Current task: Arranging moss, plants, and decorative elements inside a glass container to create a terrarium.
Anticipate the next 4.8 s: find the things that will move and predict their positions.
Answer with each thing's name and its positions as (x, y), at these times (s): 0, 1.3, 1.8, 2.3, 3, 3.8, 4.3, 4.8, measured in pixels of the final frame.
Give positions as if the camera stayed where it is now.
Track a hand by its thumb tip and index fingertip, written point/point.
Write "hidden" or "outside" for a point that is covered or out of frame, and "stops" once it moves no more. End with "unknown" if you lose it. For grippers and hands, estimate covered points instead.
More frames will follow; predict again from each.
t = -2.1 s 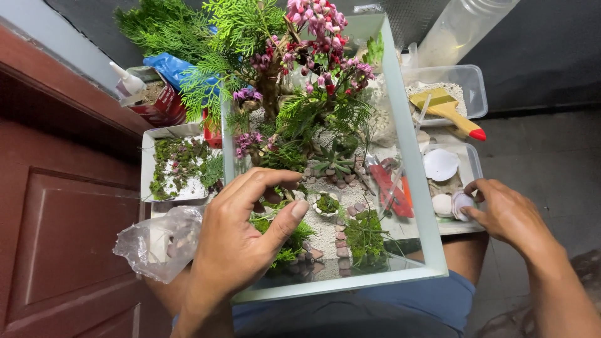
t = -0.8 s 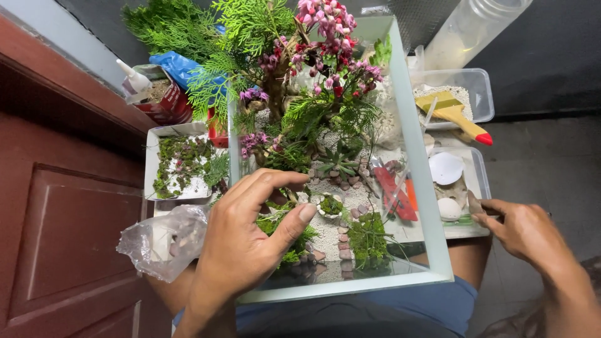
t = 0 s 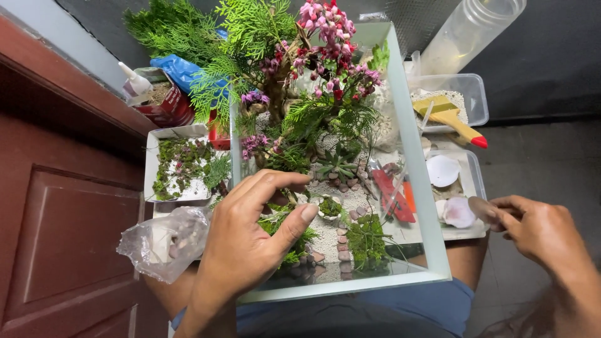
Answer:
ribbed lilac scallop shell: (485, 211) (326, 193) (325, 188) (328, 206) (323, 212) (320, 204) (323, 206) (332, 202)
left hand: (312, 206)/(308, 184) (302, 199)/(298, 192) (300, 197)/(298, 189) (311, 211)/(310, 184) (316, 218)/(312, 181) (304, 203)/(297, 176) (310, 209)/(310, 180) (317, 198)/(324, 182)
right hand: (497, 214)/(494, 209) (358, 248)/(342, 212) (351, 190)/(346, 176) (346, 205)/(349, 204) (333, 194)/(325, 182) (336, 192)/(335, 186) (333, 197)/(339, 192) (346, 197)/(347, 189)

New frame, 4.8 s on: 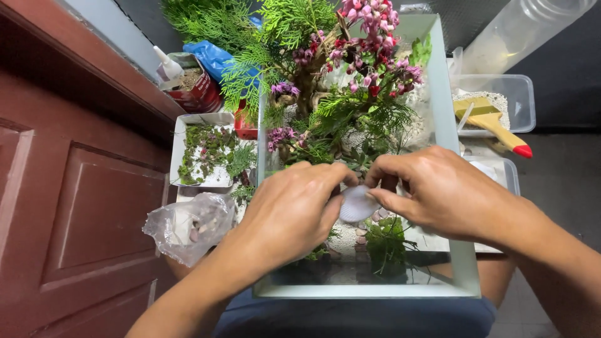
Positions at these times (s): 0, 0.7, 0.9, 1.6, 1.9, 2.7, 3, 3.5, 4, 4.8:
ribbed lilac scallop shell: (356, 204) (348, 209) (347, 218) hidden hidden (348, 250) (349, 250) (347, 251) (343, 247) (341, 247)
left hand: (340, 199)/(349, 183) (351, 205)/(346, 192) (350, 200)/(343, 198) (346, 220)/(348, 220) (350, 223)/(349, 225) (345, 241)/(348, 236) (351, 245)/(353, 236) (352, 242)/(359, 236) (337, 249)/(360, 230) (366, 210)/(352, 220)
right hand: (371, 200)/(371, 191) (381, 190)/(387, 175) (383, 190)/(388, 180) (386, 193)/(388, 189) stops

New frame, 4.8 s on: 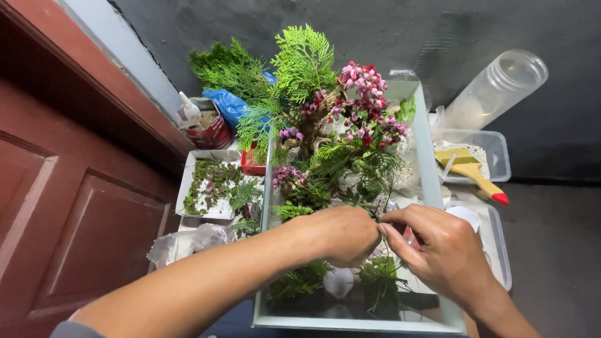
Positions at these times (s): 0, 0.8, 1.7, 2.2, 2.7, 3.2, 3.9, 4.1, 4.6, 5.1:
clear plastic bag of pebbles: (191, 245) (191, 245) (192, 258) (198, 252) (215, 252) (212, 248) (202, 248) stops
left hand: (363, 246)/(350, 255) (235, 211)/(257, 198) (162, 253)/(147, 240) (175, 253)/(167, 281) (218, 258)/(225, 238) (217, 234)/(212, 228) (219, 167)/(213, 156) (218, 173)/(217, 161) (228, 188)/(229, 175) (246, 210)/(239, 192)

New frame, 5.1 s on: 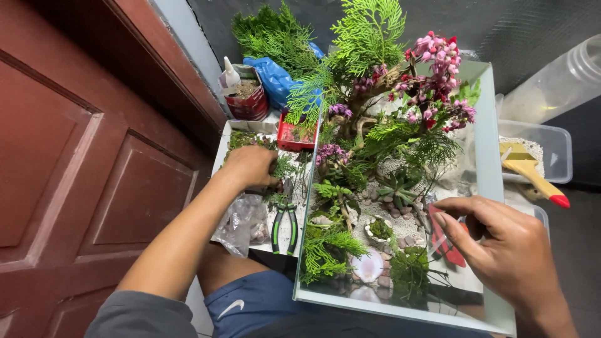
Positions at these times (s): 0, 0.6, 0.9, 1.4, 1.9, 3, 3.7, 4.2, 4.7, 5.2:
large green cypress sprig: hidden hidden hidden hidden hidden (276, 33) (282, 22) (244, 50) (343, 174) (374, 203)
small dark green sprig: (281, 168) (271, 155) (265, 152) (263, 148) (271, 158) (289, 163) (289, 163) (289, 163) hidden hidden
left hand: (279, 184)/(273, 166) (264, 156)/(261, 158) (255, 158)/(255, 149) (254, 157)/(249, 149) (262, 153)/(258, 148) (288, 41)/(283, 45) outside (205, 16)/(211, 22) (300, 175)/(294, 179) (348, 269)/(335, 258)
right hand: (443, 218)/(439, 209) (441, 218)/(441, 209) (439, 218)/(439, 207) (439, 218)/(439, 208) (443, 218)/(441, 206) (446, 223)/(440, 214) (451, 220)/(445, 209) (446, 219)/(442, 207) (439, 225)/(434, 207) (376, 277)/(384, 282)

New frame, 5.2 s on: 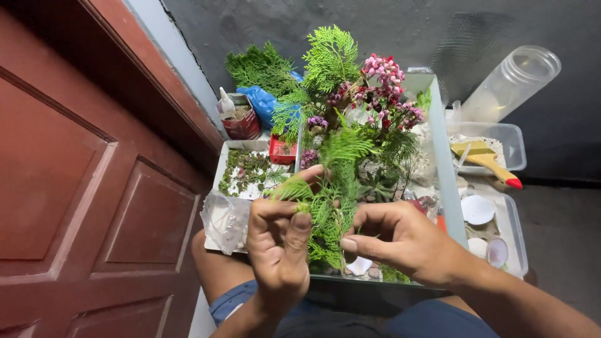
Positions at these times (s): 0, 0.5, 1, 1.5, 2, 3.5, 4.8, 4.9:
large green cypress sprig: (329, 178) (317, 197) (294, 167) (310, 172) (315, 174) (316, 179) (291, 179) (292, 179)
left hand: (304, 218)/(295, 213) (331, 231)/(329, 220) (309, 192)/(312, 188) (346, 188)/(340, 199) (350, 193)/(339, 202) (345, 198)/(335, 194) (322, 191)/(318, 176) (327, 188)/(321, 174)
right hand: (342, 244)/(350, 249) (339, 239)/(367, 247) (349, 239)/(346, 229) (365, 215)/(357, 217) (370, 214)/(365, 218) (374, 220)/(370, 221) (371, 222)/(369, 223) (368, 224)/(365, 224)

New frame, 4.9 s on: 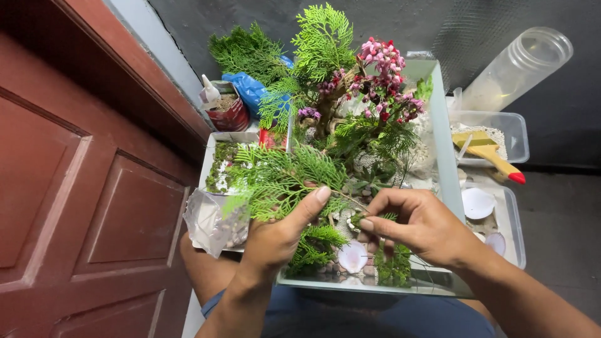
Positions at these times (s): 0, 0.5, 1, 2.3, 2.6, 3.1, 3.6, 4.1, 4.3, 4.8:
large green cypress sprig: (284, 180) (280, 180) (165, 201) (281, 183) (278, 178) (292, 178) (243, 185) (183, 236) (160, 250) (238, 189)
left hand: (322, 192)/(316, 176) (319, 208)/(319, 189) (206, 202)/(222, 198) (327, 188)/(324, 176) (330, 185)/(323, 166) (329, 184)/(315, 172) (289, 200)/(295, 179) (232, 231)/(242, 220) (213, 237)/(207, 226) (287, 192)/(274, 171)
right hand: (366, 227)/(363, 228) (357, 215)/(352, 217) (299, 164)/(296, 163) (348, 196)/(350, 195) (350, 215)/(349, 210) (351, 203)/(345, 203) (345, 200)/(345, 205) (247, 167)/(262, 172) (251, 148)/(275, 171) (343, 198)/(316, 190)

